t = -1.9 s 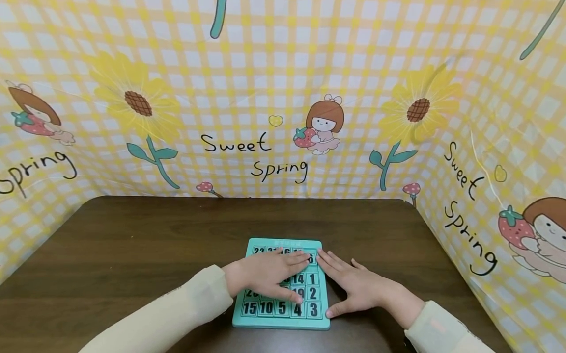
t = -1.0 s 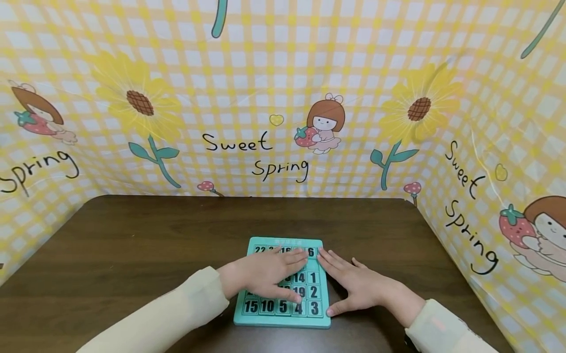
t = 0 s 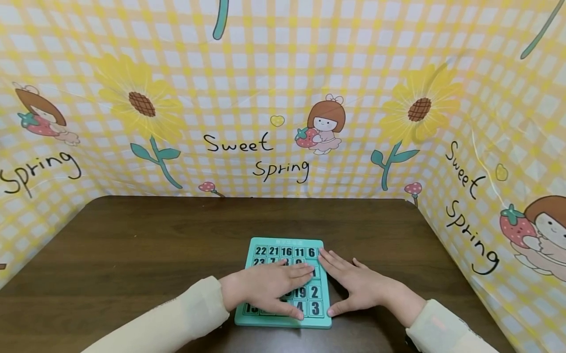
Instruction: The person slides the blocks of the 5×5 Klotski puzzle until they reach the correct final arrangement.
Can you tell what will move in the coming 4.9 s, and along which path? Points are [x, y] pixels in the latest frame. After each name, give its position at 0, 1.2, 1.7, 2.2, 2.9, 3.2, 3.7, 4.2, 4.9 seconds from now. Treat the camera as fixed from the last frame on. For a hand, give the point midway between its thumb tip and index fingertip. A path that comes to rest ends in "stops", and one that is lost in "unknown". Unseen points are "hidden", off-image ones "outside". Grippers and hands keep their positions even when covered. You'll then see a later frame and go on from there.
teal tile number 2: [315, 292] [315, 292] [313, 289] [314, 278] stops
teal tile number 3: [316, 309] [316, 309] [316, 309] [316, 309] [316, 309] [315, 309] [315, 303] [315, 298] [315, 292]

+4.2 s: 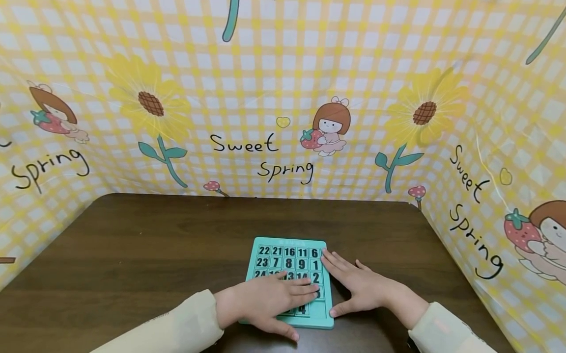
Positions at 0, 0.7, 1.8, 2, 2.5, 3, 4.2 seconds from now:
teal tile number 4: [302, 310] [302, 310] [316, 307] stops
teal tile number 5: hidden hidden hidden hidden [287, 306] [294, 306] [303, 306]

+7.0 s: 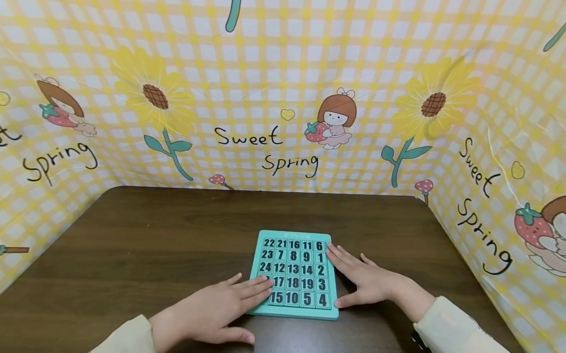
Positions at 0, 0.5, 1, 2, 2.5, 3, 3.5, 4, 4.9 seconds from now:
teal tile number 20: [264, 280] [264, 280] [261, 289] [261, 297] stops
teal tile number 24: [265, 267] [265, 267] [265, 267] [265, 268] [263, 273] [263, 278] stops
teal tile number 23: [267, 254] [267, 254] [267, 254] [267, 254] [267, 254] [267, 254] [267, 256] [267, 256] [265, 268]
left hand: [256, 309] [251, 293] [249, 303] [253, 287] [254, 293] unknown

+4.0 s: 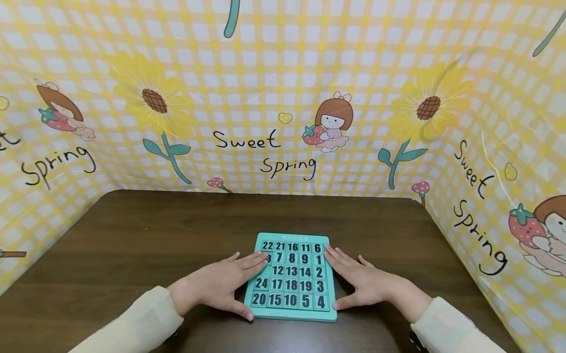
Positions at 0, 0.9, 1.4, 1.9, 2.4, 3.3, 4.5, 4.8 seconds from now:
teal tile number 23: [265, 258] [264, 271] stops
teal tile number 21: [280, 246] [280, 246] [280, 246] [280, 246] [280, 246] hidden [268, 245] [268, 245]

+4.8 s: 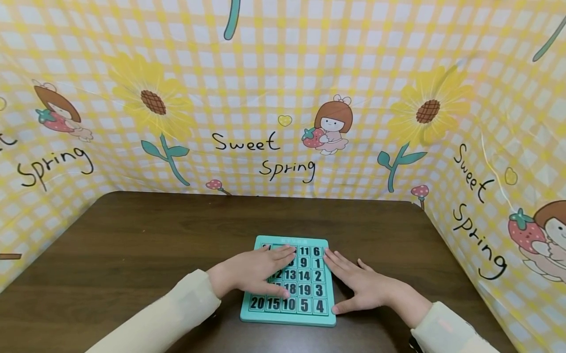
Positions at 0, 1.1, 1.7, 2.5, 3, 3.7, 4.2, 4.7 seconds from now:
teal tile number 6: [317, 252] [317, 252] [317, 252] [317, 252] [317, 252] [316, 251] [310, 251] [304, 250]
teal tile number 11: [304, 251] [304, 251] [303, 251] [292, 249] stops

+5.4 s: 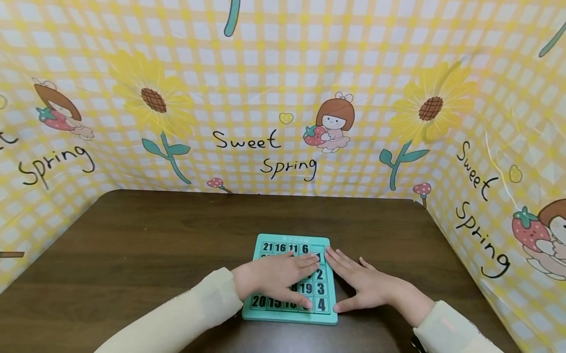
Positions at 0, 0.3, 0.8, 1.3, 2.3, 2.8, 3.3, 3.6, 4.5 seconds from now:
teal tile number 2: [320, 275] [320, 275] [320, 275] [319, 274] [319, 266] stops
teal tile number 3: [321, 289] [321, 289] [321, 289] [321, 289] [321, 289] [320, 287] [320, 284] [320, 276] [319, 274]

